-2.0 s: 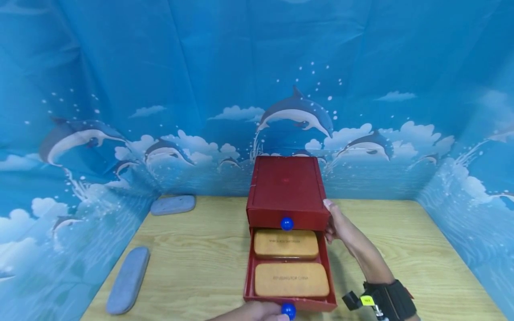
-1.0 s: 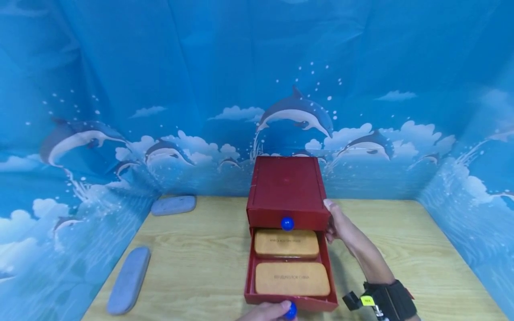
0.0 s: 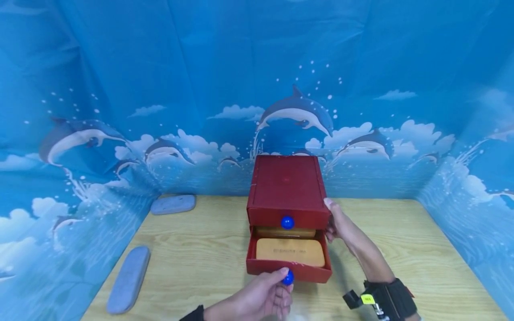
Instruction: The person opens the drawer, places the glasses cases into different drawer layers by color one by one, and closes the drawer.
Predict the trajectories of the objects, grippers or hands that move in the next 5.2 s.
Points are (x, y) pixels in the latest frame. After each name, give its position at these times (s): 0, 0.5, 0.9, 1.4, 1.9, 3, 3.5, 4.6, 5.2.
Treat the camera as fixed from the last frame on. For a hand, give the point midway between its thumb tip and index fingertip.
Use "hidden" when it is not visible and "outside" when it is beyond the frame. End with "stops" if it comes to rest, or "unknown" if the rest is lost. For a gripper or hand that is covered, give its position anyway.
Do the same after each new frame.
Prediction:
red drawer with blue knob: (288, 271) (288, 258) (287, 250) (287, 243) (286, 237) stops
left hand: (288, 283) (288, 267) (288, 258) (287, 249) (286, 244) (274, 244) (270, 251) (288, 257) (288, 271)

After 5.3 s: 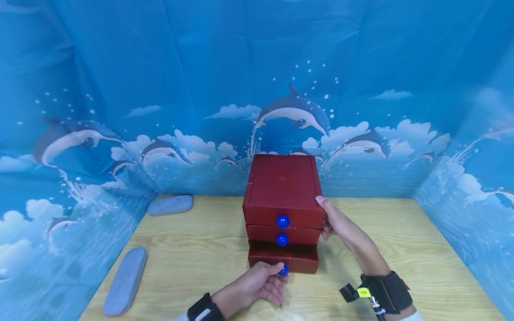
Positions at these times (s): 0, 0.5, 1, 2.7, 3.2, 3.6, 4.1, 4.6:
red drawer with blue knob: (283, 265) (283, 278) (283, 291) hidden (282, 313) stops
left hand: (286, 273) (286, 290) (285, 304) unknown

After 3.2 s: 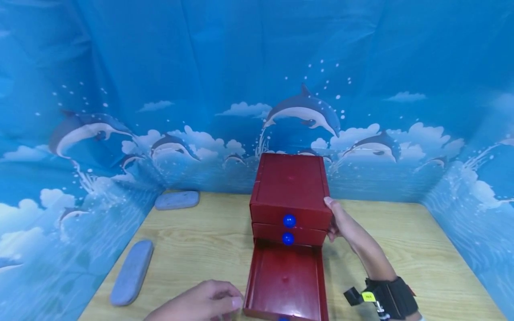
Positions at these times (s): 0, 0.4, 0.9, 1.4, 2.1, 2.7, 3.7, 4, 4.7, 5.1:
blue-gray glasses case: (133, 272) (133, 272) (133, 272) (133, 272) (134, 273) (154, 254) (234, 258) (260, 262) (284, 265) (292, 265)
left hand: (239, 304) (218, 256) (189, 238) (160, 238) (148, 252) (173, 240) (258, 264) (282, 276) (304, 279) (310, 282)

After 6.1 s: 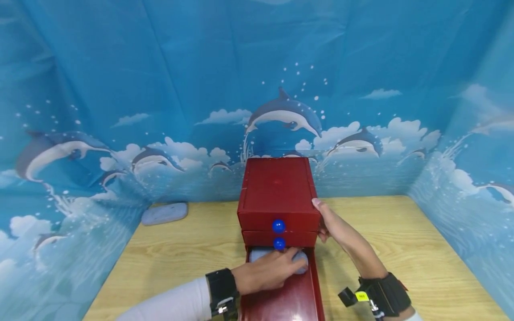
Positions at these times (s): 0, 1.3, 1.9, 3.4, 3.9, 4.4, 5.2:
blue-gray glasses case: (165, 213) (165, 213) (165, 213) (164, 212) (165, 214) (171, 219) (183, 232)
left hand: (296, 271) (298, 287) (238, 254) (173, 212) (174, 210) (176, 215) (188, 231)

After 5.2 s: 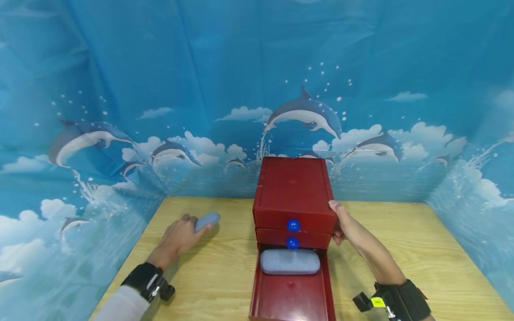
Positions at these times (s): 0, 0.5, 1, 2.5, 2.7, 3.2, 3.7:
blue-gray glasses case: (197, 226) (216, 244) (246, 266) (296, 293) stops
left hand: (202, 225) (226, 242) (258, 260) (299, 303) (296, 307) (295, 309) (300, 306)

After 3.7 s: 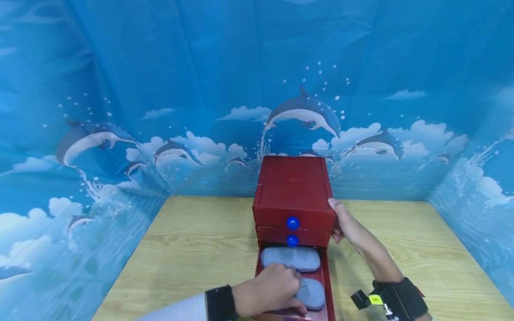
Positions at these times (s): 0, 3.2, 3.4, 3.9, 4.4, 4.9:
red drawer with blue knob: (292, 317) (294, 307) (294, 302) (294, 284) (292, 267) (292, 256)
blue-gray glasses case: (292, 292) (293, 282) (293, 277) (293, 262) (293, 251) hidden
left hand: (299, 303) (295, 318) (294, 311) (295, 293) (293, 276) (294, 262)

